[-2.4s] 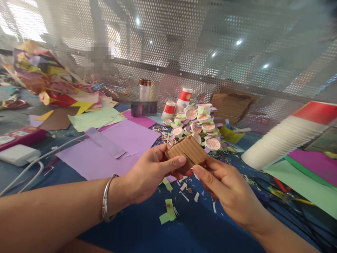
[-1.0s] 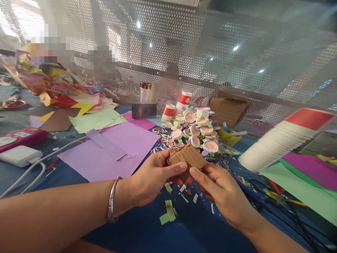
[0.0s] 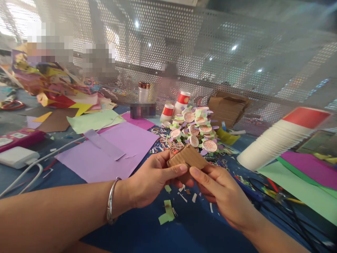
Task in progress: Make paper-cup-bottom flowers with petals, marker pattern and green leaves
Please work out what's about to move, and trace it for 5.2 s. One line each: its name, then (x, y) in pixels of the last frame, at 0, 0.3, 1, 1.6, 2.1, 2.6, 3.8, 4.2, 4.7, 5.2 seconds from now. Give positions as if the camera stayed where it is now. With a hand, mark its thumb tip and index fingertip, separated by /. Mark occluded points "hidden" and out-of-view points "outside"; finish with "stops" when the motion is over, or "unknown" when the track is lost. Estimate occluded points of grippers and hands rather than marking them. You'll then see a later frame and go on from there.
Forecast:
small corrugated cardboard piece: (187, 162) (188, 162) (188, 158) (190, 164) (191, 163) (188, 158) (194, 168) (192, 171) (186, 162) (168, 137)
left hand: (194, 166)/(187, 166) (195, 167)/(188, 167) (190, 160)/(186, 163) (195, 167)/(191, 170) (195, 166)/(191, 170) (190, 159)/(185, 164) (192, 165)/(181, 159) (191, 167)/(187, 167) (186, 163)/(182, 164) (170, 139)/(164, 143)
right hand: (189, 168)/(187, 183) (190, 167)/(187, 183) (192, 165)/(190, 179) (189, 167)/(190, 184) (191, 166)/(195, 187) (192, 165)/(194, 182) (189, 167)/(178, 170) (182, 175)/(175, 176) (181, 179)/(182, 188) (180, 179)/(192, 193)

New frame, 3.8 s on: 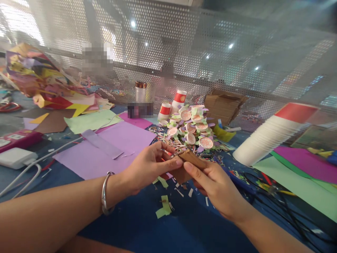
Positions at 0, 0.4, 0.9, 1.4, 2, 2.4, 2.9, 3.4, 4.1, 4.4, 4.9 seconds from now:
small corrugated cardboard piece: (188, 163) (186, 166) (180, 157) (163, 134) (173, 145) (179, 151) (180, 152) (180, 152) (184, 155) (185, 157) (186, 158)
thin brown cardboard layer: hidden hidden (173, 181) (169, 178) (166, 179) stops
left hand: (185, 160)/(176, 155) (185, 162)/(182, 162) (181, 159)/(177, 159) (165, 136)/(160, 140) (175, 149)/(169, 148) (181, 155)/(175, 157) (180, 156)/(175, 157) (182, 157)/(175, 159) (186, 159)/(179, 164) (188, 161)/(181, 165) (188, 163)/(179, 168)
right hand: (183, 162)/(174, 166) (177, 170)/(170, 171) (175, 174)/(177, 183) (175, 174)/(187, 187) (187, 159)/(192, 173) (187, 160)/(189, 172) (188, 161)/(187, 171) (187, 162)/(188, 173) (187, 163)/(185, 171) (189, 164)/(178, 164) (187, 164)/(175, 165)

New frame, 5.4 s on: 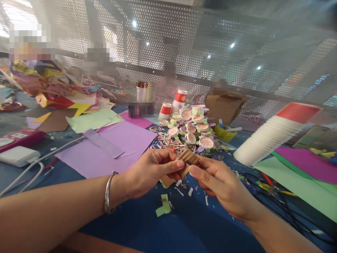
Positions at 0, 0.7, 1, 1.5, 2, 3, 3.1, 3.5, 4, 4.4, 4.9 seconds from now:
small corrugated cardboard piece: (187, 160) (186, 156) (185, 154) (184, 154) (184, 155) (185, 158) (185, 157) (184, 160) (183, 157) (171, 143) (174, 153)
left hand: (186, 163)/(180, 171) (187, 159)/(181, 168) (185, 155)/(179, 164) (184, 155)/(179, 164) (183, 157)/(177, 166) (185, 160)/(176, 167) (185, 160)/(175, 167) (186, 162)/(176, 169) (184, 159)/(175, 169) (171, 142)/(168, 150) (174, 155)/(172, 157)
right hand: (189, 166)/(176, 164) (189, 163)/(178, 165) (187, 159)/(180, 166) (190, 156)/(194, 173) (188, 159)/(195, 177) (189, 161)/(196, 180) (188, 160)/(194, 178) (186, 161)/(192, 180) (187, 158)/(191, 178) (187, 158)/(196, 176) (185, 188)/(196, 191)

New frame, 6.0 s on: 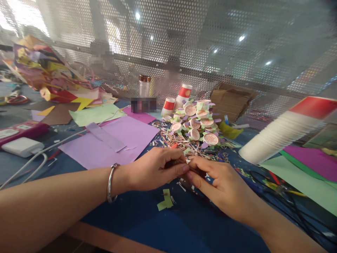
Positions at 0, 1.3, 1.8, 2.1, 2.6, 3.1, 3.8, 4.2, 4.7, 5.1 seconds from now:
small corrugated cardboard piece: (178, 167) (150, 177) stops
black smartphone: (144, 105) (144, 105) (147, 109) (148, 111) (150, 113) (139, 120) (102, 141) (106, 166) stops
white charging cable: (47, 149) hidden hidden hidden hidden hidden (25, 157) (64, 226) stops
left hand: (190, 167)/(181, 175) (151, 113)/(152, 112) unknown
right hand: (187, 172)/(191, 183) (176, 181)/(174, 187) (178, 180)/(175, 187) (178, 179)/(175, 186) (178, 179)/(175, 186) (178, 181)/(174, 185) (175, 178)/(175, 187) (176, 180)/(173, 186) stops

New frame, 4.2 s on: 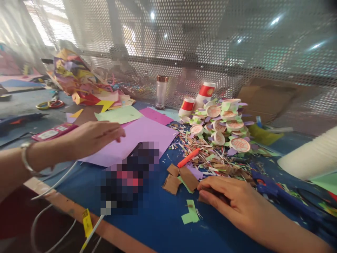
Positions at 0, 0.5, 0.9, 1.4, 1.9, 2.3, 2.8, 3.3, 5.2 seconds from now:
left hand: (124, 134)/(122, 143) (135, 143)/(143, 143) (118, 155)/(134, 143) (103, 175)/(127, 163) (102, 187)/(130, 167) (113, 184)/(136, 169) (117, 179)/(138, 166) (112, 176)/(134, 164) (99, 195)/(114, 180)

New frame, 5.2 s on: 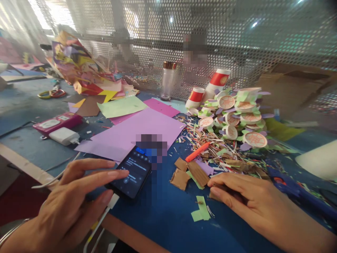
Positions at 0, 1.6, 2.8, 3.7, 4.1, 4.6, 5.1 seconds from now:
left hand: (104, 188)/(120, 173) (95, 189)/(106, 180) (101, 177)/(113, 172) (99, 191)/(118, 187) (99, 194)/(119, 189) (101, 193)/(124, 183) (101, 194)/(122, 182)

